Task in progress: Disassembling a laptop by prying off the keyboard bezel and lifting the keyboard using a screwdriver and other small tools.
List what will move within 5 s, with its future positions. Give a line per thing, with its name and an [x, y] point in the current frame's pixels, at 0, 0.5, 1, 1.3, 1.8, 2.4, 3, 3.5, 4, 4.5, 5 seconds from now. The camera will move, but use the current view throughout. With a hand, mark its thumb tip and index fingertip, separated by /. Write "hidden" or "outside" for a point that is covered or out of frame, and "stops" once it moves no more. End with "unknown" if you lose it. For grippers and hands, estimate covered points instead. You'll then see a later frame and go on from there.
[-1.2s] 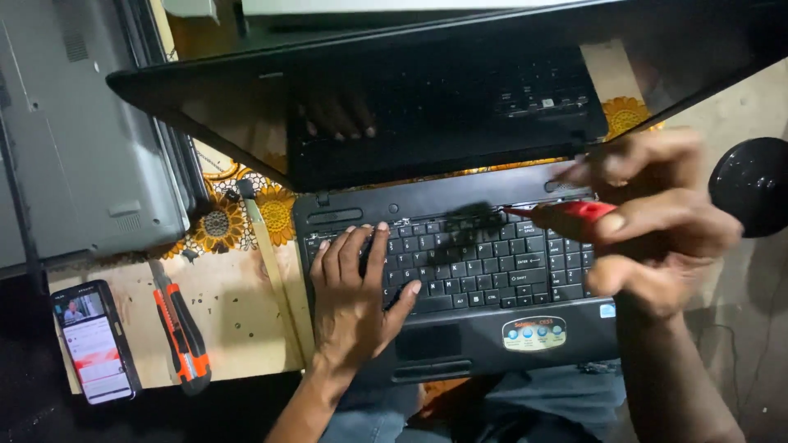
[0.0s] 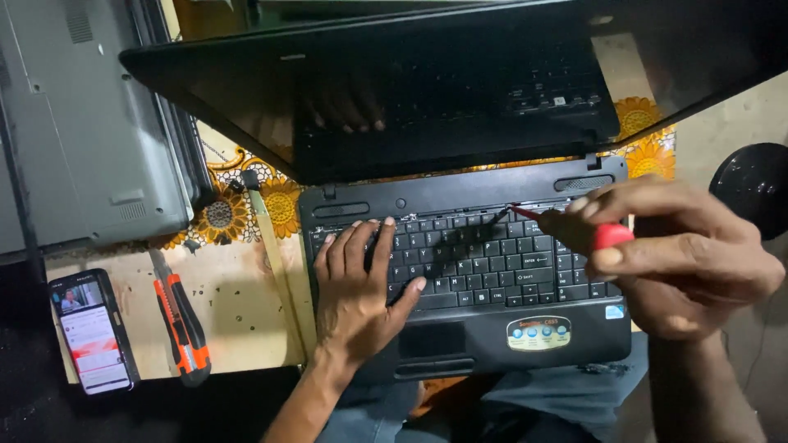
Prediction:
red screwdriver: [575, 229] [593, 206] [590, 214] [598, 220] [596, 222] [641, 244] hidden hidden hidden [702, 328] [622, 334]
black laptop keyboard: [463, 262] [463, 262] [463, 262] [465, 261] [467, 261] [467, 263] [461, 290] [460, 300] [460, 299] [478, 288] [470, 276]
left hand: [420, 280]/[389, 225] [419, 279]/[390, 225] [428, 266]/[391, 228] [426, 246]/[388, 231] [442, 256]/[412, 224] [452, 250]/[412, 232] [449, 275]/[416, 282] [453, 296]/[418, 303] [522, 326]/[505, 285] [533, 258]/[541, 248] [518, 231]/[526, 225]
right hand: [630, 288]/[603, 256] [611, 245]/[649, 227] [629, 263]/[644, 217] [616, 253]/[658, 231] [601, 263]/[640, 217] [741, 290]/[750, 262] [553, 280]/[550, 252] [564, 296]/[557, 300] [581, 312]/[555, 287] [747, 358]/[787, 311] [653, 364]/[673, 354]

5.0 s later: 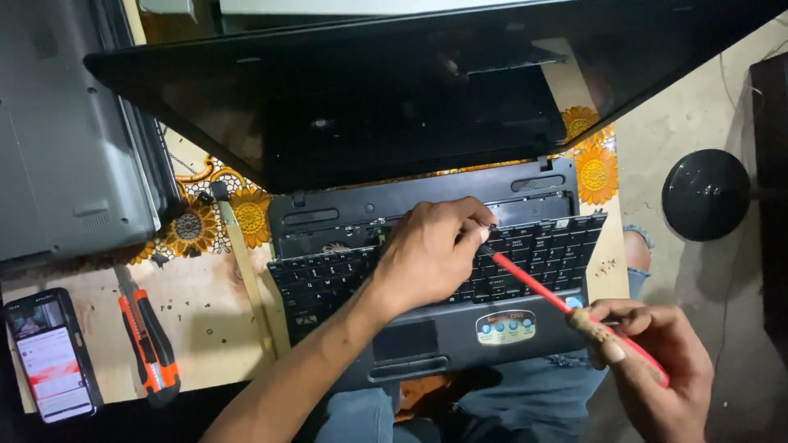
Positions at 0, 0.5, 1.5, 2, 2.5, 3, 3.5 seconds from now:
red screwdriver: [582, 320] [575, 315] [576, 334] [567, 326] [585, 304] [586, 304] [685, 299]
left hand: [482, 228]/[489, 223] [481, 227]/[487, 225] [481, 230]/[487, 228] [476, 226]/[482, 220] [475, 224]/[482, 222] [474, 225]/[483, 220] [470, 218]/[478, 212]
right hand: [611, 346]/[627, 335] [589, 343]/[592, 315] [525, 316]/[564, 315] [537, 334]/[532, 329] [561, 323]/[588, 283] [588, 351]/[584, 350] [659, 326]/[668, 292]

